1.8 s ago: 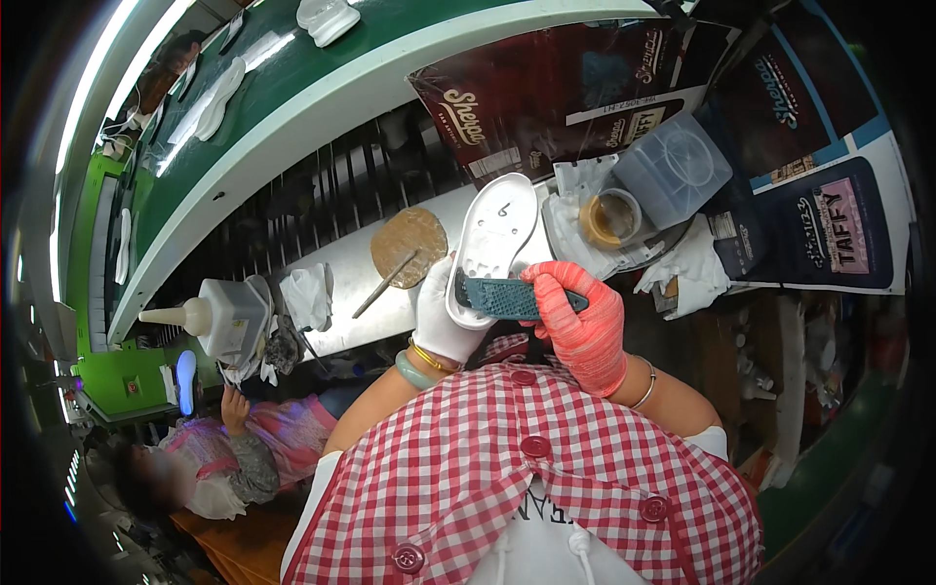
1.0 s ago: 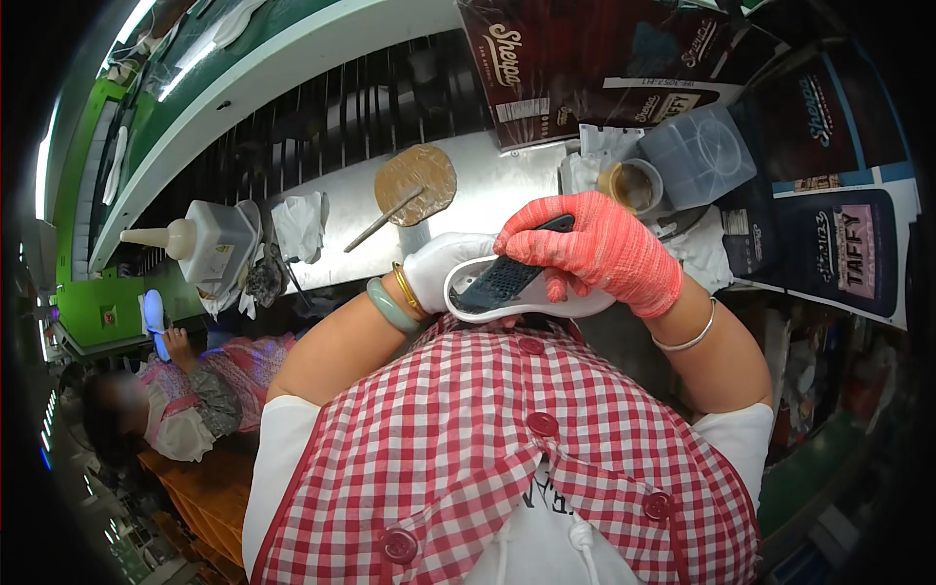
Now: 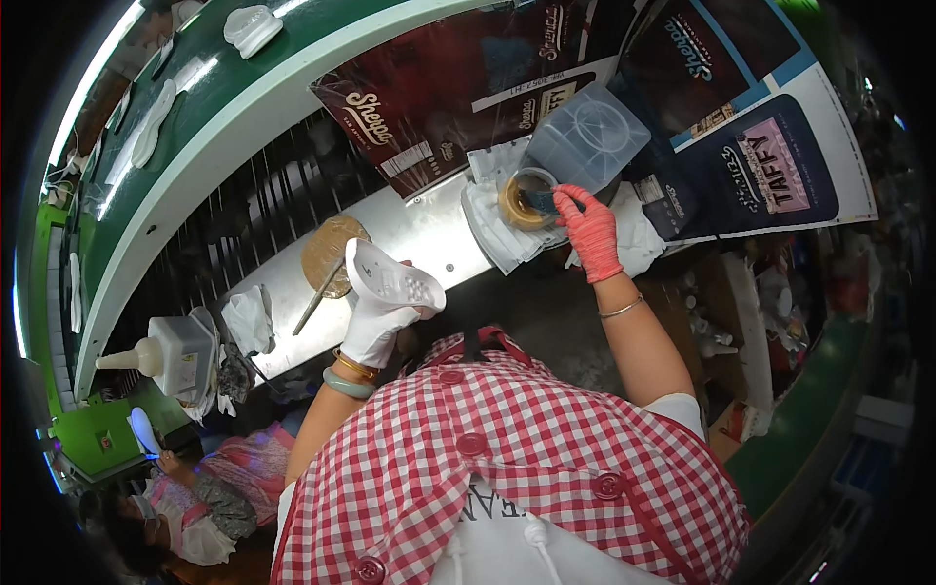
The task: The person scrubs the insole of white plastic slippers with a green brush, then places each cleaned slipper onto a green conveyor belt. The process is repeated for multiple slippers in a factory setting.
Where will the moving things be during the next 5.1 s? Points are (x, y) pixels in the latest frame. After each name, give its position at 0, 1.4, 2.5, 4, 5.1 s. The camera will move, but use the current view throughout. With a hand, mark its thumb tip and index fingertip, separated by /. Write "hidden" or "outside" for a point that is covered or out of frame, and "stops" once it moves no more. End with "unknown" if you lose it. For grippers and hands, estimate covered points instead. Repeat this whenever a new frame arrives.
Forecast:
dark green brush: (544, 202) (410, 283) (448, 313) (488, 259) (446, 274)
small white slipper sole marked 6: (392, 279) (368, 267) (396, 325) (429, 317) (421, 308)
left hand: (419, 314)/(407, 267) (344, 221)/(356, 229) (426, 378)/(429, 289) (395, 275)/(405, 267) (383, 290)/(432, 289)
right hand: (557, 196)/(554, 191) (448, 249)/(424, 256) (458, 264)/(452, 279) (503, 234)/(492, 235) (475, 253)/(462, 240)

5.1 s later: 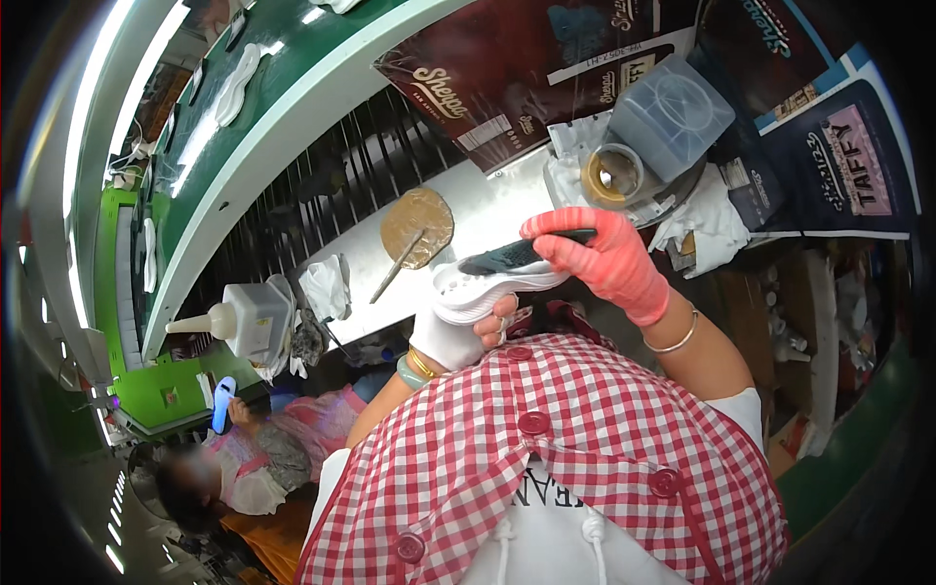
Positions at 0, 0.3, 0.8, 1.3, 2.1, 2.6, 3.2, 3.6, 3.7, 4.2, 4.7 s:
dark green brush: (519, 253) (544, 230) (553, 208) (543, 227) (525, 253) (503, 259) (558, 176) (505, 160) (491, 163) (485, 171) (467, 200)
small white slipper sole marked 6: (494, 285) (491, 277) (488, 274) (502, 270) (488, 253) (440, 211) (259, 170) (202, 143) stops
left hand: (457, 265)/(507, 266) (449, 266)/(501, 264) (447, 265)/(504, 269) (471, 271)/(491, 242) (504, 291)/(455, 224) (437, 252)/(400, 189) (202, 228)/(223, 186) (180, 174)/(208, 152) (172, 174)/(189, 156) (155, 220)/(156, 227) (162, 223)/(163, 229)
right hand: (550, 232)/(538, 218) (562, 219)/(551, 209) (557, 214)/(557, 199) (560, 221)/(560, 207) (550, 239)/(545, 234) (517, 259)/(513, 247) (605, 181)/(597, 161) (544, 156)/(538, 144) (536, 160)/(532, 146) (519, 177)/(523, 159) (494, 203)/(497, 191)

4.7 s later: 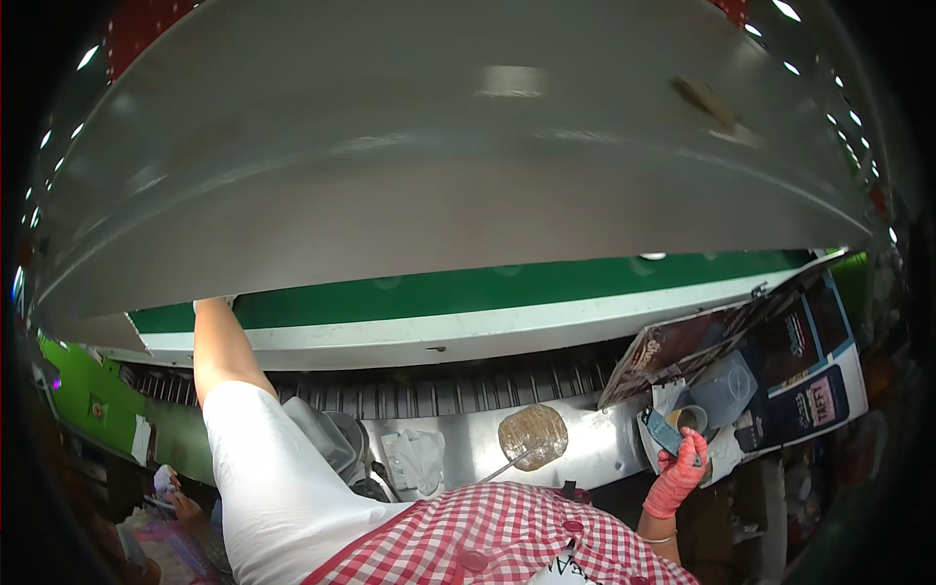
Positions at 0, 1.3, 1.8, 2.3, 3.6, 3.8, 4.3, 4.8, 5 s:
dark green brush: (665, 433) (688, 425) (691, 426) (676, 447) (671, 499) (669, 506) (685, 497) (707, 424) (692, 425)
large white slipper sole marked 7: hidden (610, 457) (612, 448) (615, 452) (650, 458) (657, 468) (645, 498) (606, 454) (613, 464)
left hand: (240, 256)/(231, 261) (575, 493)/(613, 476) (586, 467)/(600, 459) (585, 467)/(610, 460) (619, 465)/(640, 461) (621, 473)/(646, 472) (633, 478)/(645, 476) (622, 487)/(607, 446) (629, 485)/(612, 443)
right hand: (692, 437)/(686, 430) (697, 426)/(697, 422) (700, 426)/(697, 423) (700, 433)/(690, 433) (685, 483)/(669, 488) (681, 490)/(666, 495) (699, 480)/(687, 482) (720, 418)/(715, 415) (703, 424)/(700, 420)

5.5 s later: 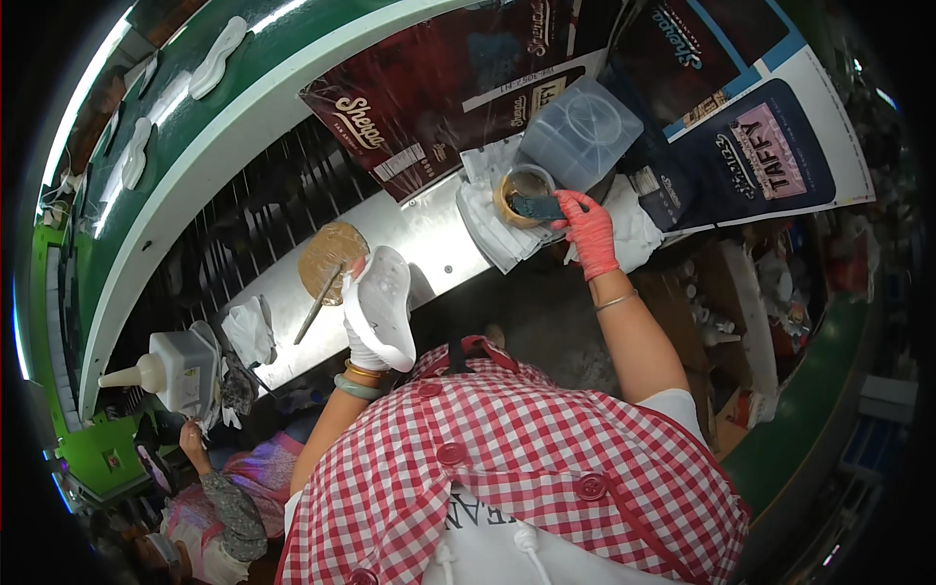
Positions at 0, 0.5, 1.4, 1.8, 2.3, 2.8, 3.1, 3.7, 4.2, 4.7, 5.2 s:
dark green brush: (538, 208) (410, 244) (341, 358) (316, 343) (402, 330) (411, 239) (450, 262) (472, 298) (447, 299) (444, 294) (453, 296)
large white slipper sole marked 7: (380, 304) (345, 304) (361, 311) (392, 351) (367, 333) (400, 297) (393, 296) (344, 292) (341, 329) (419, 372) (389, 354)
left hand: (353, 280)/(362, 255) (313, 245)/(361, 233) (350, 300)/(389, 285) (419, 372)/(439, 335) (414, 388)/(404, 295) (423, 342)/(437, 295) (420, 339)/(437, 296) (373, 328)/(373, 279) (400, 344)/(314, 274) (349, 310)/(374, 288) (340, 362)/(323, 299)
right hand: (560, 197)/(553, 197) (454, 223)/(434, 225) (364, 315)/(350, 324) (319, 295)/(319, 311) (412, 277)/(408, 293) (431, 223)/(421, 212) (453, 257)/(448, 245) (480, 297)/(474, 282) (467, 282)/(459, 274) (461, 267)/(455, 263) (473, 281)/(464, 272)

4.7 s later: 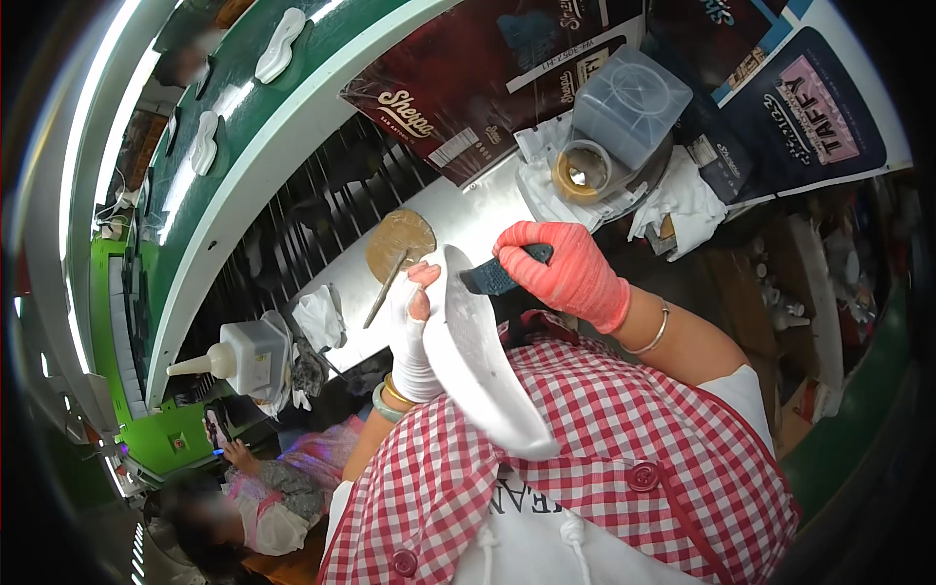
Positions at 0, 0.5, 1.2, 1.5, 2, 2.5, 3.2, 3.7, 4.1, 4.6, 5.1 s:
dark green brush: (499, 273) (493, 273) (523, 354) (536, 377) (585, 300) (540, 193) (497, 220) (505, 194) (501, 208) (499, 222) (485, 265)
large white slipper sole marked 7: (475, 351) (437, 332) (423, 344) (417, 364) (397, 326) (437, 295) (444, 315) (444, 304) (461, 296) (468, 274) (438, 262)
left hand: (405, 293)/(432, 271) (390, 341)/(372, 282) (374, 350)/(355, 316) (366, 360)/(342, 340) (373, 313)/(329, 296) (390, 292)/(462, 289) (402, 301)/(473, 301) (409, 300)/(477, 298) (409, 299)/(470, 291) (454, 304)/(445, 253) (430, 289)/(413, 244)
right hand: (514, 245)/(508, 242) (513, 258)/(505, 250) (552, 355)/(541, 340) (571, 368)/(561, 358) (613, 277)/(601, 268) (572, 194)/(557, 175) (518, 219)/(509, 201) (515, 207)/(514, 186) (517, 205)/(513, 188) (509, 215)/(504, 209) (502, 253)/(495, 246)

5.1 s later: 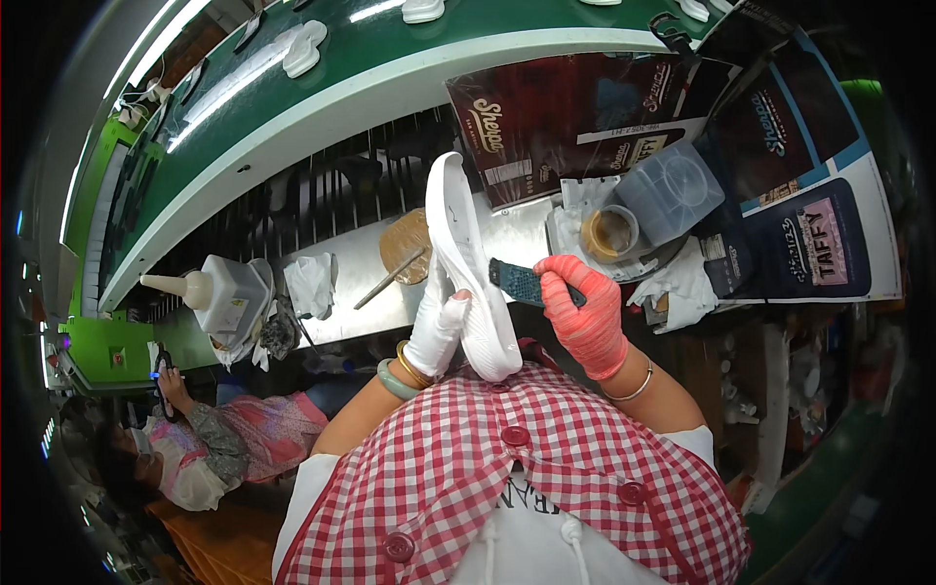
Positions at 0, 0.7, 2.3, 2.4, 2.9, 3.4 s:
dark green brush: (526, 284) (583, 232) (624, 229) (622, 231) (620, 242) (606, 253)
large white slipper sole marked 7: (469, 268) (369, 205) (220, 98) stops
left hand: (468, 289)/(456, 243) (290, 261)/(350, 210) (431, 270)/(452, 275) (431, 272)/(451, 276) (447, 291)/(464, 293) (531, 303)/(541, 309)
right hand: (547, 278)/(541, 270) (631, 239)/(622, 224) (639, 234)/(641, 232) (638, 234)/(639, 232) (630, 253)/(637, 246) (625, 299)/(623, 288)

